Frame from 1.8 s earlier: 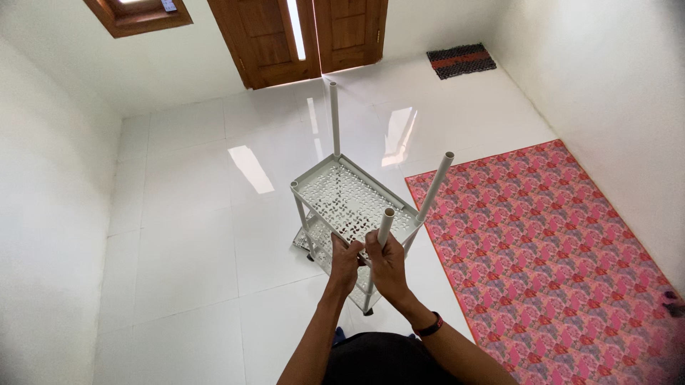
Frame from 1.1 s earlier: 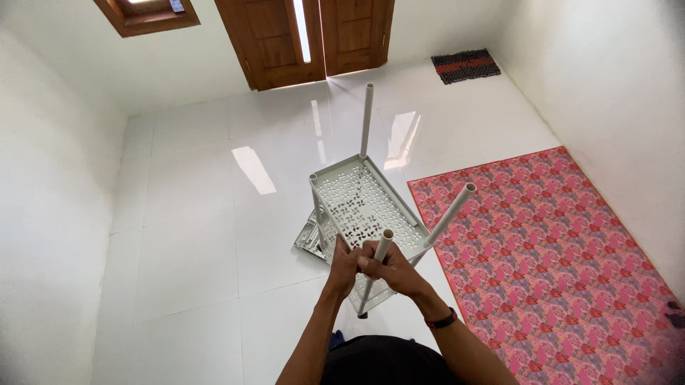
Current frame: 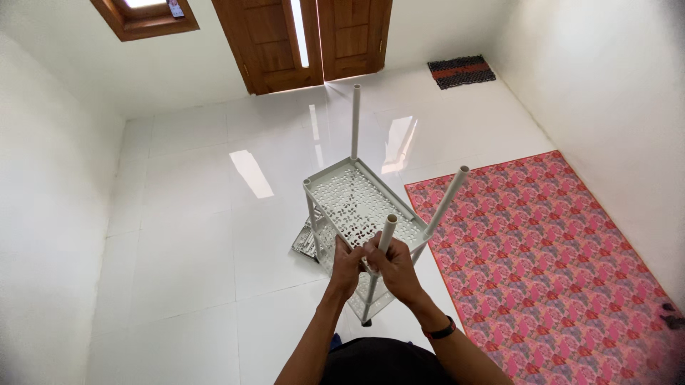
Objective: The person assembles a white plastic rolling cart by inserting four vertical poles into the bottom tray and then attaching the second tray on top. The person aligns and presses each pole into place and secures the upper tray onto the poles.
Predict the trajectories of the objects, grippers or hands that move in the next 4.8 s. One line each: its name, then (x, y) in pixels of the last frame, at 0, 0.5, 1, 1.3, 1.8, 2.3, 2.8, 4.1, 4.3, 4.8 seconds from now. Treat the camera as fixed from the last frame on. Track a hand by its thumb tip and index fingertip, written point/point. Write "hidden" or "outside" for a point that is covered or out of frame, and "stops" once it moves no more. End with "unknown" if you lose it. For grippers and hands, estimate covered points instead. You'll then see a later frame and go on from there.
white plastic rolling cart: (362, 216) (359, 220) (360, 219) (350, 222) (367, 226) (352, 220) (369, 227) (352, 218) (349, 221) (363, 223)
white plastic pole: (384, 240) (387, 246) (377, 248) (377, 243) (379, 266) (377, 247) (374, 276) (376, 238) (380, 240) (376, 264)
left hand: (365, 247)/(355, 230) (363, 253)/(351, 233) (358, 252)/(348, 232) (357, 253)/(346, 235) (359, 260)/(351, 234) (358, 253)/(345, 232) (358, 263)/(353, 235) (360, 249)/(348, 232) stops
right hand: (368, 247)/(372, 259) (365, 253)/(375, 270) (362, 255)/(369, 266) (362, 244)/(366, 264) (358, 274)/(377, 283) (361, 247)/(367, 261) (352, 285)/(377, 286) (365, 247)/(362, 255) (366, 241)/(367, 257) (352, 269)/(362, 281)

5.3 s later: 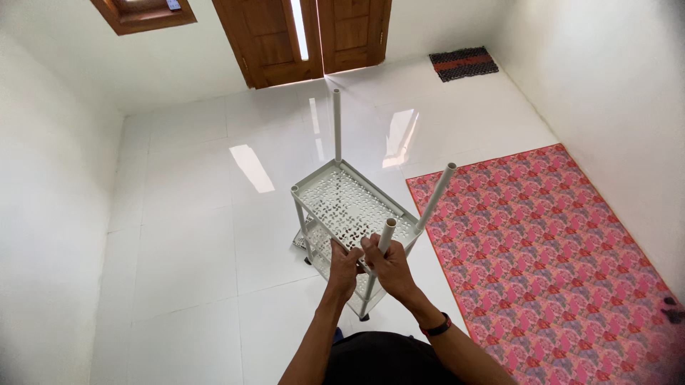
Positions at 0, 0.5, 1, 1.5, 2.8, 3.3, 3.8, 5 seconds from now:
white plastic pole: (383, 242) (379, 264) (383, 241) (378, 266) (381, 242) (383, 255) (381, 235) (378, 230)
right hand: (366, 241)/(370, 261) (355, 270)/(373, 276) (365, 238)/(371, 260) (351, 274)/(377, 278) (368, 251)/(369, 260) (360, 256)/(372, 273) (365, 244)/(366, 252) (368, 237)/(364, 245)

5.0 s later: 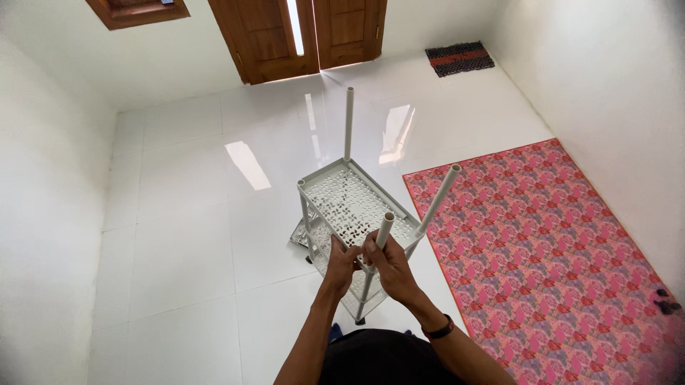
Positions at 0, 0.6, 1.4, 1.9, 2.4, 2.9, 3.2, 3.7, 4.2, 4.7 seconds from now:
white plastic pole: (381, 237) (379, 262) (380, 265) (384, 251) (382, 257) (379, 253) (383, 254) (378, 274) (380, 254) (371, 276)
left hand: (361, 248)/(348, 228) (362, 258)/(351, 233) (360, 259)/(347, 236) (361, 256)/(350, 234) (360, 258)/(345, 235) (362, 257)/(349, 236) (363, 256)/(347, 236) (359, 261)/(347, 239) stops
right hand: (371, 245)/(368, 252) (355, 274)/(379, 277) (359, 270)/(369, 285) (367, 256)/(373, 266) (359, 261)/(362, 274) (363, 260)/(364, 270) (365, 254)/(371, 273) (354, 280)/(353, 286) (361, 254)/(365, 274) (350, 281)/(348, 288)

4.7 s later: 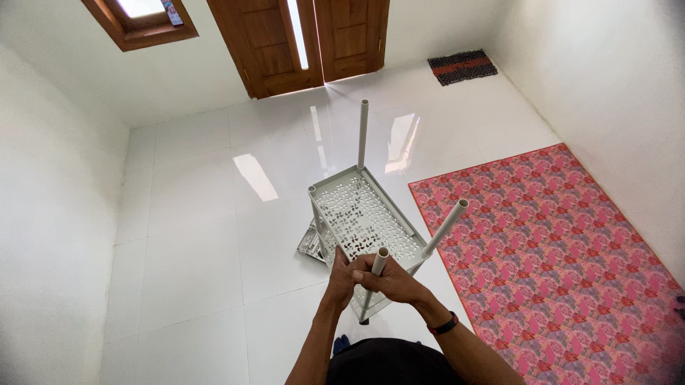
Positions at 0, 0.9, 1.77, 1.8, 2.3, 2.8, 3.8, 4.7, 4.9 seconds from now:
white plastic pole: (377, 268) (383, 274) (379, 268) (379, 269) (374, 245) (382, 271) (384, 267) (385, 269) (383, 254)
right hand: (356, 273)/(354, 281) (361, 286)/(386, 287) (358, 271)/(362, 283) (357, 274)/(361, 284) (364, 255)/(363, 262) (361, 276)/(382, 286) (362, 276)/(382, 285) (360, 279)/(381, 287) (366, 263)/(372, 270)

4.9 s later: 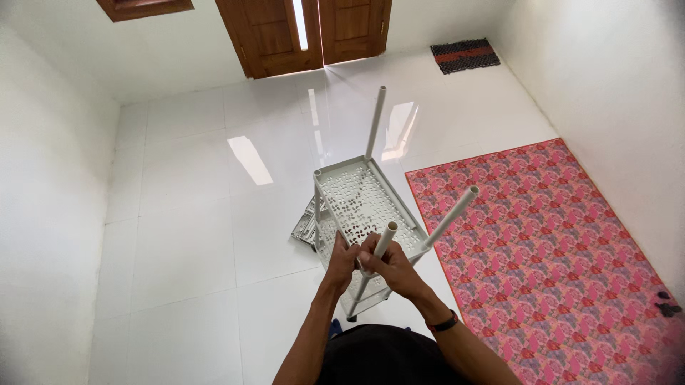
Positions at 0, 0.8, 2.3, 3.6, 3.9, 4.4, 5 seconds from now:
white plastic pole: (381, 246) (381, 252) (387, 257) (381, 254) (384, 241) (375, 270) (379, 238)
right hand: (363, 254)/(369, 262) (362, 258)/(367, 268) (364, 259)/(356, 271) (359, 257)/(358, 265) (372, 241)/(368, 250) (354, 280)/(371, 284) (365, 238)/(363, 252)

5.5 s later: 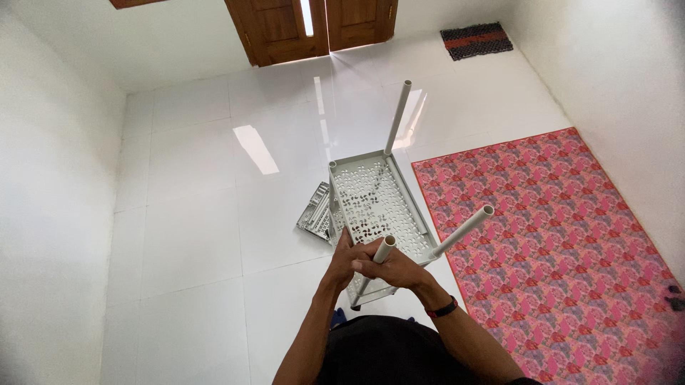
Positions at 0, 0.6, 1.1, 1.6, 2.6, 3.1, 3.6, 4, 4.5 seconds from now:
white plastic rolling cart: (376, 212) (360, 207) (373, 213) (358, 211) (366, 209) (369, 211) (371, 214) (374, 213) (368, 210)
white plastic pole: (379, 257) (388, 235) (380, 253) (387, 235) (381, 249) (378, 245) (380, 253) stops
right hand: (356, 262)/(374, 271) (372, 231)/(378, 251) (360, 259)/(378, 266) (372, 232)/(377, 250) (360, 248)/(369, 264) (361, 245)/(367, 256) (361, 253)/(382, 265) (360, 253)/(368, 262) (357, 253)/(374, 267)

